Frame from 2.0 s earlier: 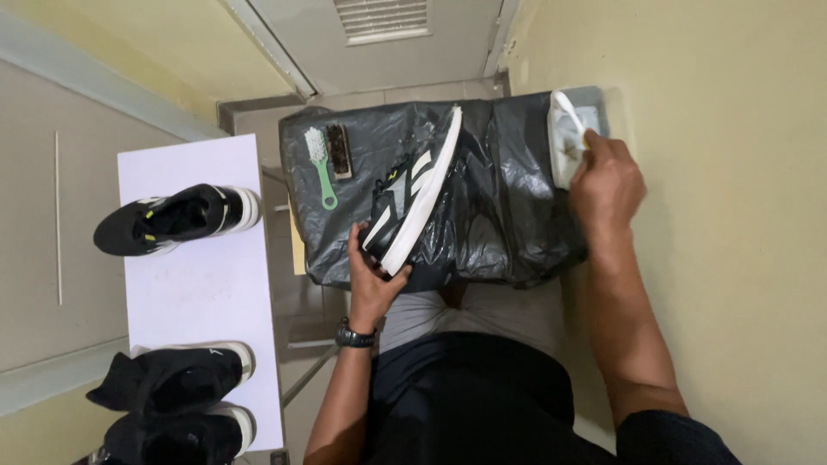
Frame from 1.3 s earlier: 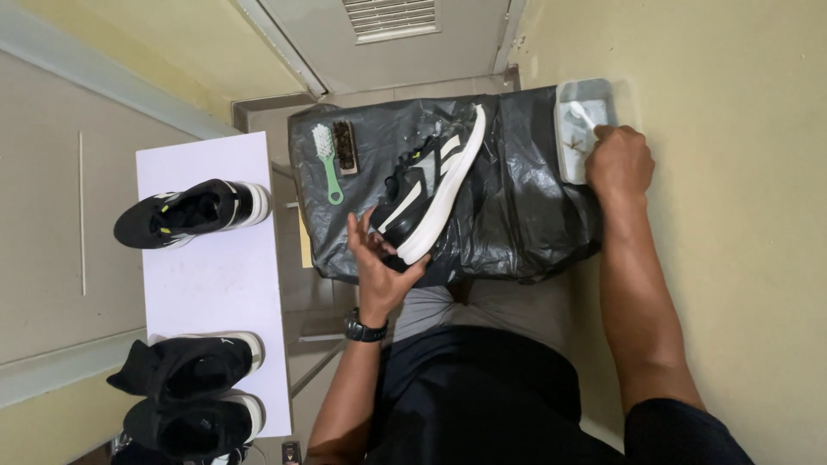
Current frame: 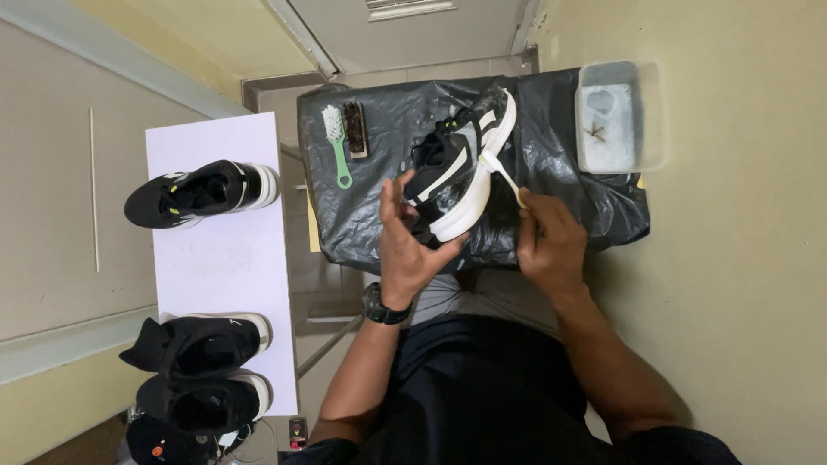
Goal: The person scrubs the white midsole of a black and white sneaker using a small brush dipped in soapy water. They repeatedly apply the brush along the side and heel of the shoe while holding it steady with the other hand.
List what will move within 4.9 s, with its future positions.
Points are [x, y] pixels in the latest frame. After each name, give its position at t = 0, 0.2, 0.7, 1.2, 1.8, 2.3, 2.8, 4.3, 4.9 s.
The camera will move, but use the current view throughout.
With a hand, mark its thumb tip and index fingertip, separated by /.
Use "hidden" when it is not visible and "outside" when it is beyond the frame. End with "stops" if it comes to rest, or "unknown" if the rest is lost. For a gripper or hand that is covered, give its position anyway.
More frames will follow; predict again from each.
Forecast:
white and yellow toothbrush: [509, 182] [490, 214] [496, 186] [486, 214] [482, 196] [482, 191] [488, 203] [484, 172] [482, 217]
left hand: [464, 232]/[378, 175] [476, 223]/[391, 162] [480, 225]/[402, 161] [485, 228]/[408, 162] [485, 229]/[408, 162] [482, 237]/[412, 168] [467, 245]/[422, 178] [440, 264]/[429, 217] [442, 263]/[422, 217]
right hand: [529, 206]/[520, 194] [515, 241]/[510, 230] [530, 208]/[512, 195] [519, 232]/[504, 219] [520, 220]/[503, 203] [513, 214]/[502, 202] [514, 220]/[503, 215] [510, 190]/[508, 185] [497, 232]/[489, 222]

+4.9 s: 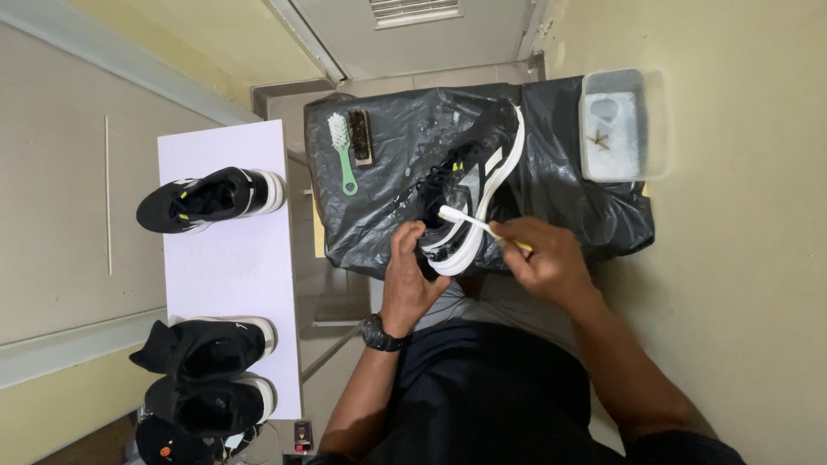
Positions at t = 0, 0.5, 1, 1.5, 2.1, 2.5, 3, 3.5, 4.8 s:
black and white sneaker: [470, 185] [467, 187] [462, 183] stops
white and yellow toothbrush: [483, 226] [501, 183] [464, 241] [470, 226] [466, 231] [450, 243] [476, 202] [456, 225] [476, 212]
left hand: [444, 270]/[424, 225] [442, 270]/[420, 227] [448, 267]/[409, 224] [448, 268]/[398, 222] [452, 268]/[401, 220] [450, 267]/[400, 219] [445, 270]/[401, 223] [446, 267]/[405, 225] [451, 265]/[404, 215]
right hand: [498, 241]/[490, 231] [520, 205]/[510, 195] [483, 264]/[477, 257] [490, 245]/[480, 235] [486, 247]/[475, 244] [474, 256]/[464, 253] [499, 222]/[489, 217] [479, 244]/[468, 242] [498, 236]/[489, 228]

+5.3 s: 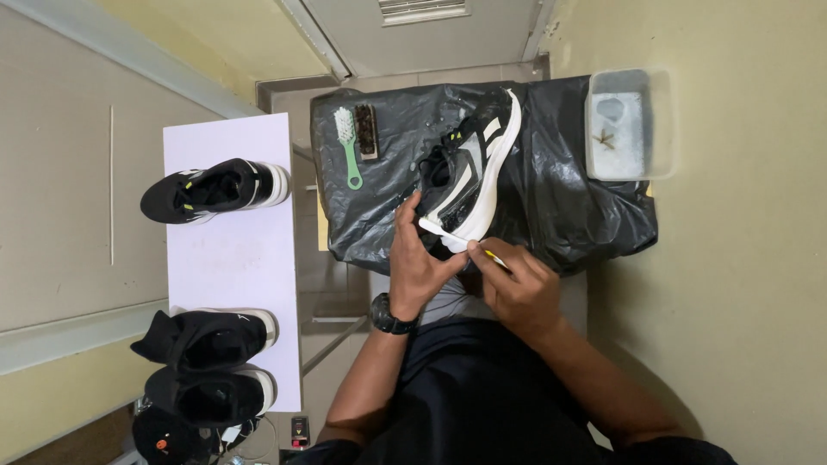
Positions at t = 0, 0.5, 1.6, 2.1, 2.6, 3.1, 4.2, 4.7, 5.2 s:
white and yellow toothbrush: [460, 242] [463, 220] [471, 223] [475, 224] [474, 232] [498, 194] [471, 221] [496, 174] [481, 187]
left hand: [469, 251]/[414, 195] [471, 248]/[395, 203] [475, 250]/[398, 195] [473, 249]/[397, 190] [473, 252]/[422, 187] [470, 253]/[422, 193] [459, 254]/[408, 199] [452, 257]/[405, 205] [455, 256]/[413, 205]
right hand: [487, 258]/[469, 252] [493, 241]/[473, 229] [502, 244]/[482, 233] [501, 244]/[486, 235] [500, 253]/[486, 244] [516, 219]/[508, 207] [495, 238]/[480, 230] [515, 196]/[505, 189] [501, 211]/[493, 208]

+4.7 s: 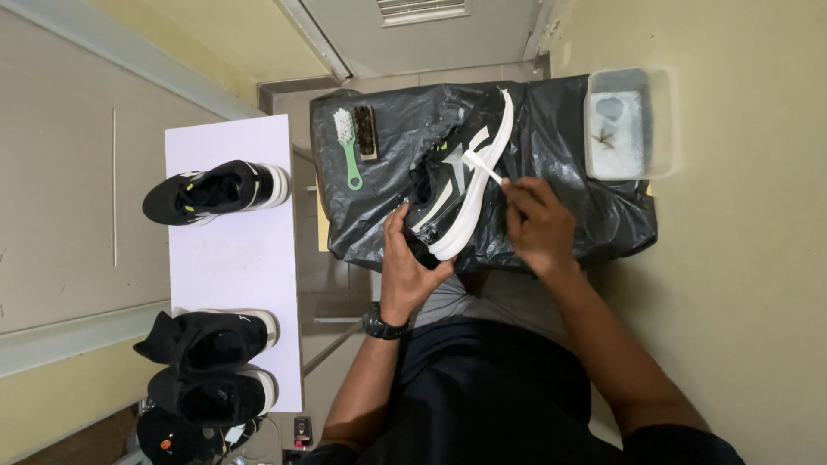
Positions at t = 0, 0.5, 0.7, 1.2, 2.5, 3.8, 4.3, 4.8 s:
black and white sneaker: [460, 176] [462, 177] [462, 178] [464, 178] [455, 183] [448, 191] [439, 190] [440, 190]
white and yellow toothbrush: [495, 176] [480, 189] [467, 211] [480, 183] [511, 130] [499, 148] [475, 192] [462, 230]
left hand: [451, 258]/[404, 206] [454, 258]/[412, 207] [454, 260]/[413, 209] [454, 262]/[413, 211] [441, 266]/[409, 206] [433, 276]/[417, 223] [439, 270]/[410, 223] [435, 267]/[408, 221]
right hand: [514, 198]/[505, 191] [500, 213]/[492, 209] [488, 231]/[482, 229] [498, 202]/[493, 197] [530, 161]/[520, 147] [521, 172]/[507, 161] [495, 214]/[482, 199] [484, 252]/[474, 241]

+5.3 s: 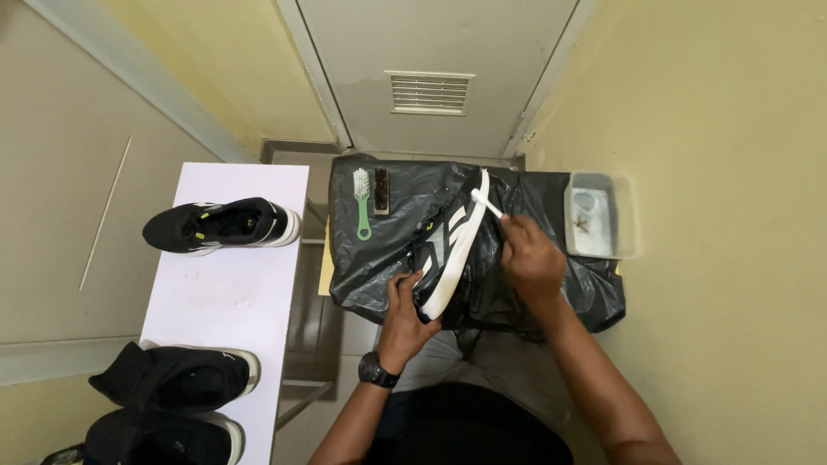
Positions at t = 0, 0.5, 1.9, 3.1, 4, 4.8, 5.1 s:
white and yellow toothbrush: [495, 211] [495, 192] [483, 192] [464, 202] [479, 188] [500, 163] [489, 164]
right hand: [511, 240]/[502, 222] [511, 221]/[501, 202] [507, 207]/[496, 211] [482, 197]/[489, 207] [499, 193]/[501, 199] [520, 167]/[521, 170] [511, 171]/[503, 174]

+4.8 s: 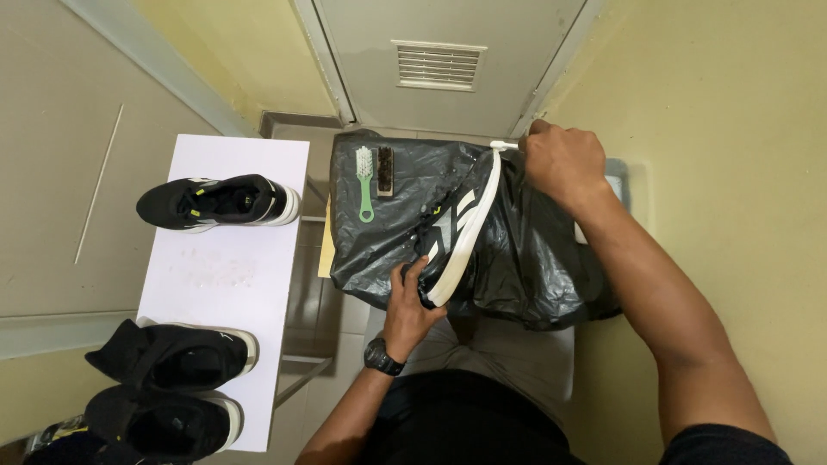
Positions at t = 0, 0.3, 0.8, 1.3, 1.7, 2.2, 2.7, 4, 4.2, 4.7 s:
white and yellow toothbrush: [514, 146] [503, 146] [508, 193] [507, 205] [543, 156] [611, 201] [583, 198] [495, 222] [477, 269] [459, 301]
right hand: [535, 151]/[536, 153] [526, 155]/[517, 158] [531, 219]/[521, 207] [525, 223]/[514, 218] [557, 185]/[548, 171] [624, 221]/[616, 212] [600, 225]/[595, 210] [508, 237]/[503, 235] [492, 286]/[486, 282] [480, 312]/[470, 314]

